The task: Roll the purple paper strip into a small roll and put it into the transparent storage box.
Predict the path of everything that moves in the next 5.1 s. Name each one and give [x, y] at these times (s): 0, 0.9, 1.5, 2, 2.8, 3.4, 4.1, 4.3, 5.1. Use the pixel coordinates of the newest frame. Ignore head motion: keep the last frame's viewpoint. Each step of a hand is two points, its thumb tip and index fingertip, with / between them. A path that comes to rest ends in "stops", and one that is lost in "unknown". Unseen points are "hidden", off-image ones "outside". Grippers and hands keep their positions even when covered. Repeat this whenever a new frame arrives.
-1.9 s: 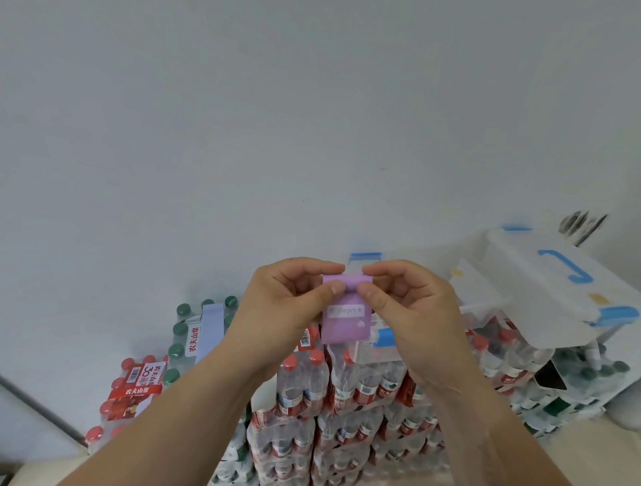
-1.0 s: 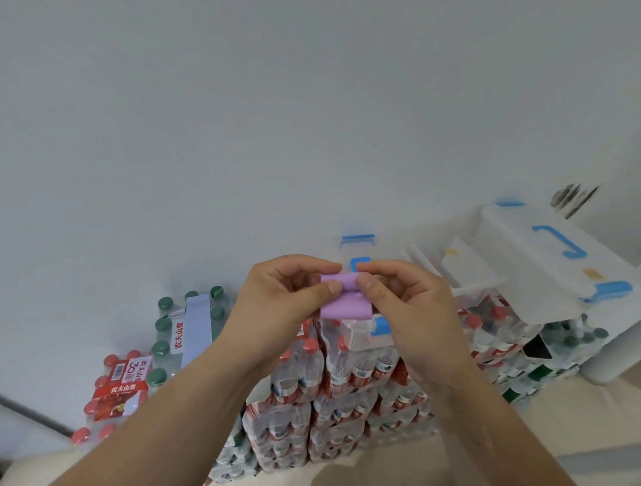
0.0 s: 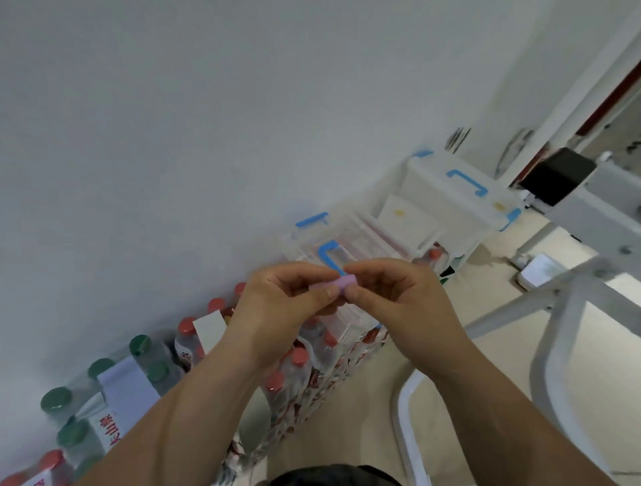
purple paper strip: [339, 285] [369, 266] [373, 271] [299, 235] [285, 237] [371, 257] [386, 290] [383, 294] [382, 258]
transparent lid with blue handle: [339, 263] [348, 263] [351, 272] [351, 281] [353, 276] [336, 279] [334, 282] [334, 281] [348, 248]
transparent storage box with blue latches: [343, 301] [335, 288] [342, 295] [348, 297] [353, 290] [335, 291] [339, 298] [341, 296] [357, 288]
left hand: [342, 289]/[345, 274] [363, 276]/[374, 266] [374, 275]/[379, 265] [299, 240]/[306, 239] [277, 248]/[291, 239] [355, 268]/[377, 277] [413, 352]/[393, 298] [401, 342]/[394, 310] [396, 292]/[390, 276]
right hand: [349, 289]/[346, 267] [390, 297]/[392, 297] [404, 292]/[408, 288] [337, 277]/[328, 251] [285, 267]/[289, 241] [421, 281]/[420, 283] [406, 295]/[395, 293] [402, 306]/[397, 291] [397, 296]/[394, 286]

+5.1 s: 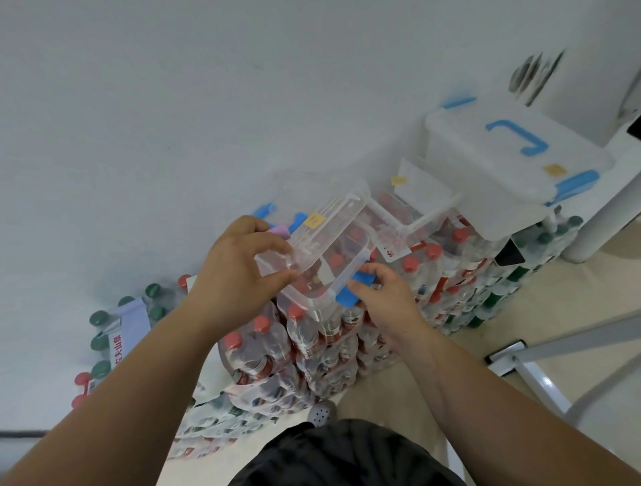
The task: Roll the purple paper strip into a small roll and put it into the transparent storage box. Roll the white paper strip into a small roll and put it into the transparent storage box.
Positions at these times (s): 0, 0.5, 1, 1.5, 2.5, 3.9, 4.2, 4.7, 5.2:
purple paper strip: [279, 233] [227, 253] [162, 309] [160, 301] [207, 209] [258, 260] [262, 257] [252, 262] [241, 266]
transparent lid with blue handle: [301, 222] [241, 241] [148, 312] [149, 327] [153, 321] stops
transparent storage box with blue latches: [322, 266] [310, 260] [310, 260] [310, 260] [310, 260] [307, 254] [305, 251] stops
left hand: [295, 272]/[290, 253] [256, 303]/[245, 281] [194, 342]/[181, 326] [171, 314]/[184, 308] [229, 227]/[209, 214] [243, 248]/[237, 231] [243, 246]/[237, 228] [159, 265]/[148, 256] [133, 329]/[117, 315]
right hand: [350, 279]/[354, 268] [309, 247]/[317, 232] [194, 300]/[190, 288] [192, 307]/[195, 300] [230, 210]/[236, 212] [259, 261]/[271, 270] [263, 250]/[268, 259] [149, 247]/[152, 249] [160, 321]/[180, 283]

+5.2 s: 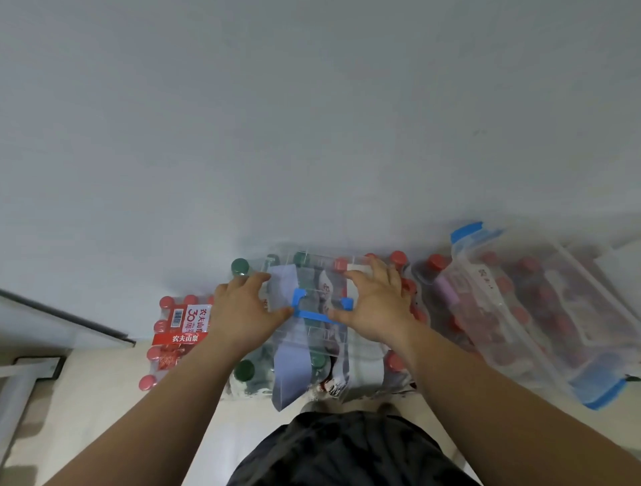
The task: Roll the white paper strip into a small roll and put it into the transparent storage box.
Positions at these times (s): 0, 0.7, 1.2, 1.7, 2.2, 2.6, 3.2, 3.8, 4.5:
transparent lid with blue handle: [322, 304] [340, 285] [478, 274] [545, 300] [538, 302] [537, 301] [544, 307] [551, 294] [563, 292]
left hand: [295, 305]/[269, 276] [305, 285]/[284, 256] [439, 273]/[414, 217] [527, 290]/[512, 227] [509, 285]/[501, 232] [513, 281]/[506, 214] [524, 289]/[507, 218] [529, 269]/[540, 209] [380, 266]/[373, 240]
right hand: [328, 310]/[345, 269] [363, 298]/[388, 256] [507, 298]/[564, 262] [586, 338]/[638, 330] [600, 339]/outside [596, 345]/[625, 348] [608, 356]/[640, 352] [602, 344]/outside [428, 275]/[443, 255]

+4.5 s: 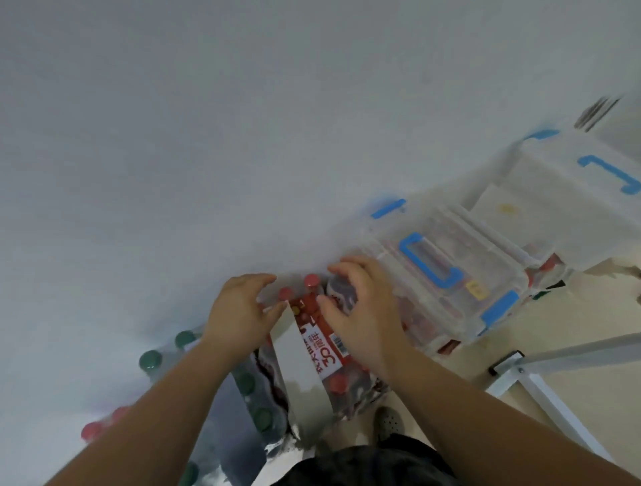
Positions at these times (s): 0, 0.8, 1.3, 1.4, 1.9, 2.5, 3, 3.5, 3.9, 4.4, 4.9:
white paper strip: [299, 373] [302, 373] [309, 386] [313, 394] [456, 401] outside outside outside outside outside outside
left hand: [285, 302]/[273, 278] [272, 325]/[271, 322] [282, 326]/[287, 329] [290, 330]/[296, 335] [417, 373]/[435, 366] [514, 417]/[526, 407] [522, 430]/[535, 424] [532, 455]/[539, 438] [557, 468]/[594, 474] [537, 447]/[564, 450] [546, 445]/[572, 451]
right hand: [321, 297]/[328, 273] [296, 334]/[288, 308] [304, 318]/[303, 311] [315, 324]/[312, 322] [429, 365]/[430, 362] [528, 414]/[537, 416] [536, 431]/[556, 439] [546, 462]/[566, 468] [561, 472]/[586, 479] [560, 451]/[578, 459] [552, 445]/[582, 460]

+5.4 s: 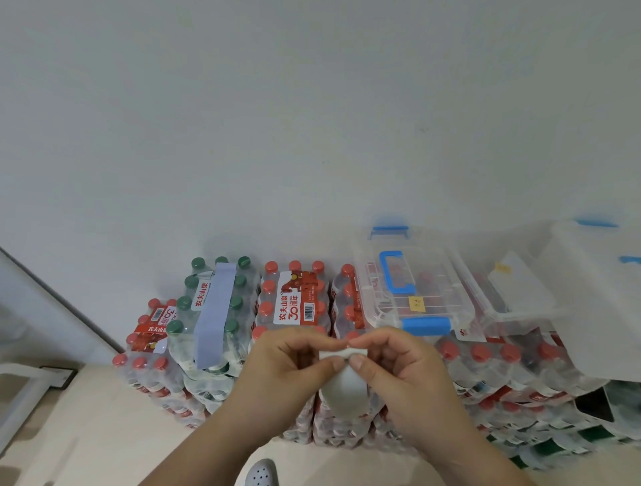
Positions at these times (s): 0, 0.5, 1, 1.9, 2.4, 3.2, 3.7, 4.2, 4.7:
white paper strip: [345, 381] [343, 391] [340, 384] [341, 380] [344, 376] [351, 367] [348, 369] [362, 376] [366, 365]
left hand: [341, 359]/[348, 345] [339, 353]/[347, 336] [342, 351]/[344, 340] [335, 354]/[338, 328] [334, 351]/[341, 336] [337, 338]/[349, 305] [328, 345]/[340, 329] [338, 348]/[344, 329] [339, 338]/[345, 320]
right hand: [348, 359]/[347, 352] [351, 349]/[351, 335] [353, 348]/[351, 344] [353, 353]/[353, 338] [351, 355]/[363, 326] [357, 342]/[362, 331] [355, 350]/[361, 331] [356, 352]/[361, 328] [360, 344]/[371, 325]

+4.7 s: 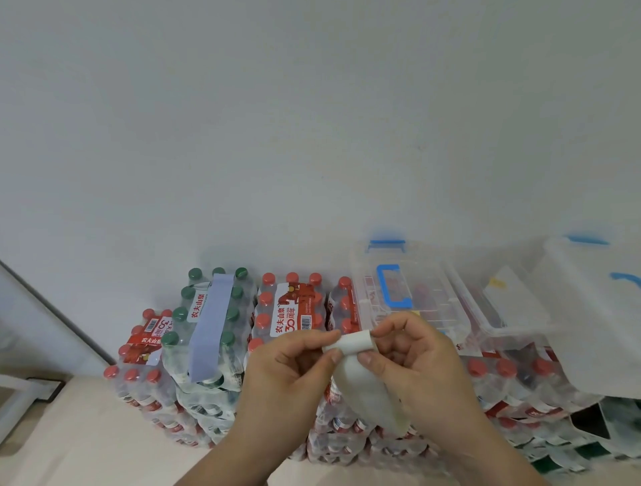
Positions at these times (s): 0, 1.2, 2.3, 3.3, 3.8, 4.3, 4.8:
white paper strip: [365, 381] [360, 375] [380, 388] [389, 385] [387, 388] [384, 360] [384, 365]
left hand: [338, 353]/[343, 335] [347, 351]/[352, 333] [372, 400]/[391, 338] [369, 382]/[394, 333] [374, 367]/[393, 337] [371, 357]/[376, 332] [368, 353]/[375, 330]
right hand: [358, 359]/[369, 340] [370, 348]/[377, 329] [367, 355]/[381, 322] [365, 350]/[380, 329] [369, 352]/[379, 336] [390, 338]/[391, 338] [391, 340]/[397, 338]

